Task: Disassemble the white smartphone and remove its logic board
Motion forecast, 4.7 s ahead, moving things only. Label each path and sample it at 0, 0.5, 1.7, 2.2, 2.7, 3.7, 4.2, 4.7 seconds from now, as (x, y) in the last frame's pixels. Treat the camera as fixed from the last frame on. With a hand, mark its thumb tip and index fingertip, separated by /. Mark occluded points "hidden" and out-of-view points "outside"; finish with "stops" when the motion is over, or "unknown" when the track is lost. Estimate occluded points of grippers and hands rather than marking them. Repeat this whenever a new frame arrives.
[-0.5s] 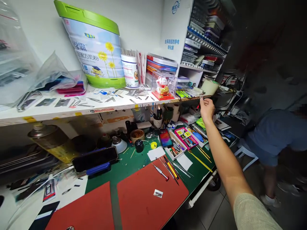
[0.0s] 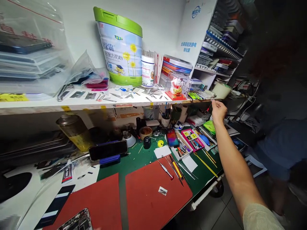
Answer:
SIM eject pin with red cord and key ring: (213, 102) (210, 122) outside outside outside (149, 185) stops
small SIM card tray: hidden hidden hidden hidden hidden hidden outside (102, 206)
right hand: (213, 100)/(212, 102) (211, 119)/(210, 122) outside outside outside outside/(101, 229) outside/(104, 222) (94, 208)/(98, 205)

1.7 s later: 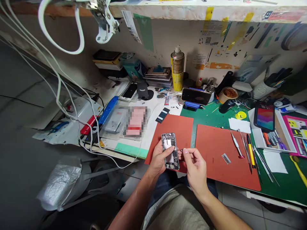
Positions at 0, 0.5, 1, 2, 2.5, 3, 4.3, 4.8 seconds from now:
SIM eject pin with red cord and key ring: (182, 151) (182, 152) (182, 150) (218, 142) stops
small SIM card tray: hidden hidden hidden hidden (182, 145) (183, 130) (177, 112) (172, 115)
right hand: (185, 149)/(182, 153) (184, 150)/(181, 153) (188, 147)/(184, 151) (183, 146)/(182, 142) (182, 145)/(184, 140) (182, 128)/(182, 128) (177, 113)/(174, 117) outside/(148, 225)

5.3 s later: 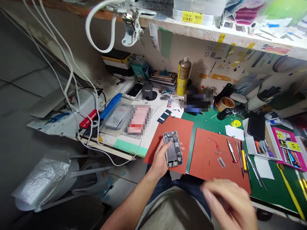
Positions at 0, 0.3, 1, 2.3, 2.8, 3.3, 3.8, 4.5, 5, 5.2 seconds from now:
opened silver smartphone body: (173, 149) (179, 153) (183, 157) (187, 159) (186, 158) (184, 159) stops
left hand: (172, 141)/(173, 137) (177, 142)/(181, 139) (192, 165)/(186, 144) (195, 171)/(192, 151) (194, 168)/(190, 149) (193, 169)/(188, 147) (186, 169)/(188, 145) (190, 167)/(187, 144) (192, 164)/(188, 145) (192, 166)/(188, 144)

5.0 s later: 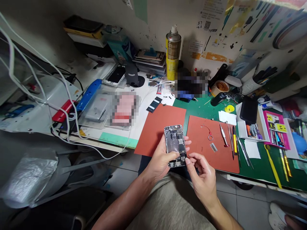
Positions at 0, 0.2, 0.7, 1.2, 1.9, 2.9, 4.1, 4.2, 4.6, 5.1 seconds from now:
opened silver smartphone body: (175, 146) (175, 146) (175, 148) (176, 148) (173, 141) stops
left hand: (183, 153)/(179, 133) (182, 154)/(179, 133) (182, 153)/(180, 135) (184, 149)/(180, 135) (155, 136)/(156, 136) (161, 134)/(158, 138) (162, 135)/(159, 138) unknown
right hand: (187, 162)/(188, 157) (187, 161)/(187, 157) (186, 162)/(185, 159) (186, 163)/(184, 159) (181, 148)/(177, 151) (221, 139)/(220, 140) (304, 103)/(285, 117) (256, 132)/(246, 149) (239, 140)/(230, 156) (226, 137)/(227, 140)

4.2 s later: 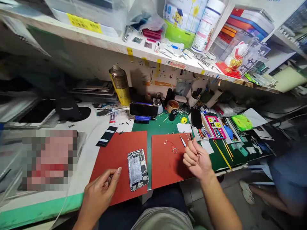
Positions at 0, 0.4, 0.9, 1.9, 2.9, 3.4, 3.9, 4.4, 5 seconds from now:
opened silver smartphone body: (138, 170) (138, 170) (138, 170) (138, 170) (138, 170) (138, 177) (135, 174) stops
silver precision screwdriver with red cap: (183, 142) (183, 142) (184, 143) (186, 157) (172, 157) (163, 152) (157, 152) stops
right hand: (195, 139)/(196, 154) (193, 147)/(191, 164) (186, 147)/(189, 149) (187, 155)/(191, 152) (169, 155)/(179, 142) (160, 152)/(168, 141) (155, 154)/(158, 145) stops

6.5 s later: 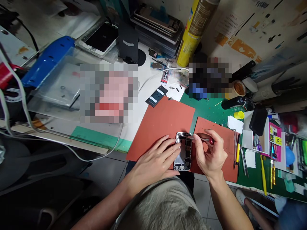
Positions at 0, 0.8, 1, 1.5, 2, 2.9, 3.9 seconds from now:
opened silver smartphone body: (183, 151) (183, 151) (183, 151) (183, 151) (183, 151) (183, 151) (189, 156)
silver precision screwdriver with red cap: (199, 138) (198, 138) (197, 138) (192, 137) (193, 137) (198, 137) (232, 139)
left hand: (180, 173)/(181, 151) (180, 173)/(181, 151) (180, 173)/(181, 150) (180, 173)/(180, 150) (179, 171)/(180, 151) (179, 175)/(182, 153) (197, 145)/(196, 148)
right hand: (196, 137)/(204, 130) (194, 137)/(202, 130) (194, 136)/(201, 131) (191, 140)/(190, 141) (191, 139)/(189, 138) (194, 141)/(194, 137) (227, 136)/(227, 134)

